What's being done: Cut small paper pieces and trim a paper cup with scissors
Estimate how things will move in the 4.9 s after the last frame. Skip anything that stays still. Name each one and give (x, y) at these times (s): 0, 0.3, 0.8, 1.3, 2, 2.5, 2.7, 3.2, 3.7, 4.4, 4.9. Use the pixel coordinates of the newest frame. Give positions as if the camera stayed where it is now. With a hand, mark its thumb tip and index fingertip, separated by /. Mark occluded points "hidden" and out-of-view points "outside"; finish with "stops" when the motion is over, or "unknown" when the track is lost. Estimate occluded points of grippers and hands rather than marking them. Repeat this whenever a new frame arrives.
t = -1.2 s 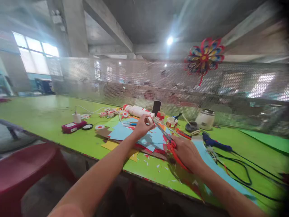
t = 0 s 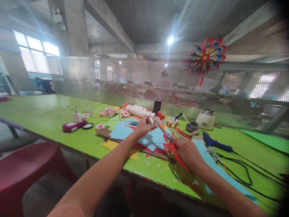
left hand: (158, 128)/(152, 119) (157, 128)/(152, 119) (156, 125)/(153, 114) (146, 112)/(152, 115) (147, 116)/(149, 120) stops
right hand: (171, 144)/(171, 140) (170, 144)/(172, 140) (169, 142)/(169, 138) (172, 147)/(164, 144) (172, 145)/(163, 149) stops

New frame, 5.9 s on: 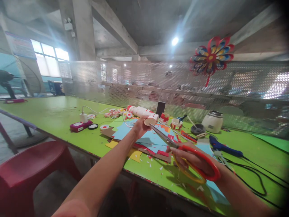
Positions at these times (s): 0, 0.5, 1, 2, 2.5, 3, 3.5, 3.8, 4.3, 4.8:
small white trimmed paper cup: (150, 122) (153, 117) (154, 117) (155, 119) stops
left hand: (149, 117)/(153, 119) (153, 119)/(154, 112) (156, 122)/(154, 111) (159, 124)/(156, 115) (159, 125)/(156, 115) stops
right hand: (172, 150)/(183, 167) (172, 148)/(169, 143) (172, 145)/(171, 138) (175, 145)/(174, 139) (180, 145)/(175, 137) (180, 144)/(175, 137) (178, 144)/(174, 140) stops

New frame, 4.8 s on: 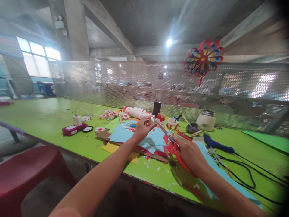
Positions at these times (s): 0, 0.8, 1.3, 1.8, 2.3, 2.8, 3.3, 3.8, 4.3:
right hand: (176, 145)/(171, 140) (171, 145)/(170, 141) (169, 146)/(168, 147) (171, 143)/(173, 148) (170, 142)/(169, 143) (169, 142)/(168, 142) (169, 142)/(169, 142) (169, 143)/(168, 143) (168, 145)/(167, 144)

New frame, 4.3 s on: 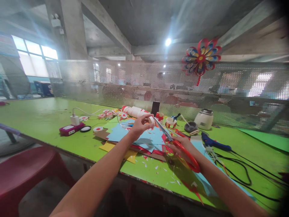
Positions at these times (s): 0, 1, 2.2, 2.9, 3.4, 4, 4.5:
red and yellow handled scissors: (171, 140) (171, 142) (172, 139) (172, 137) (174, 137) (179, 134) (181, 132)
small white trimmed paper cup: (152, 121) (150, 119) (153, 118) (154, 120) (152, 121) (165, 132) (170, 137)
left hand: (155, 125)/(154, 116) (152, 122)/(151, 115) (154, 124)/(152, 114) (152, 122)/(153, 112) (151, 122)/(154, 113) (166, 141)/(169, 126) (169, 147)/(173, 130)
right hand: (166, 144)/(166, 143) (167, 143)/(166, 141) (169, 140)/(169, 137) (169, 140)/(169, 137) (169, 138)/(169, 136) (170, 133)/(167, 132) (173, 132)/(173, 130)

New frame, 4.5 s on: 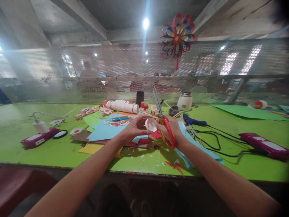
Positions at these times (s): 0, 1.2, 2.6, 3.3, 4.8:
red and yellow handled scissors: (162, 118) (159, 121) (151, 131) stops
small white trimmed paper cup: (151, 125) (147, 122) (130, 111) stops
left hand: (151, 134)/(153, 118) (143, 119)/(149, 115) (127, 110)/(132, 104) stops
right hand: (155, 119)/(155, 117) (155, 123)/(154, 115) (144, 132)/(149, 139) (144, 132)/(146, 137) (144, 132)/(150, 141)

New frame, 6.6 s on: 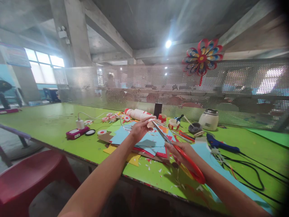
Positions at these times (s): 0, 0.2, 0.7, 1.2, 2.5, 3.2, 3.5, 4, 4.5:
right hand: (166, 144)/(170, 156) (166, 144)/(171, 156) (165, 145)/(173, 156) (166, 144)/(171, 159) (170, 141)/(166, 149) (170, 140)/(166, 148) (171, 140)/(167, 149) (171, 140)/(166, 148) (164, 147)/(166, 150)

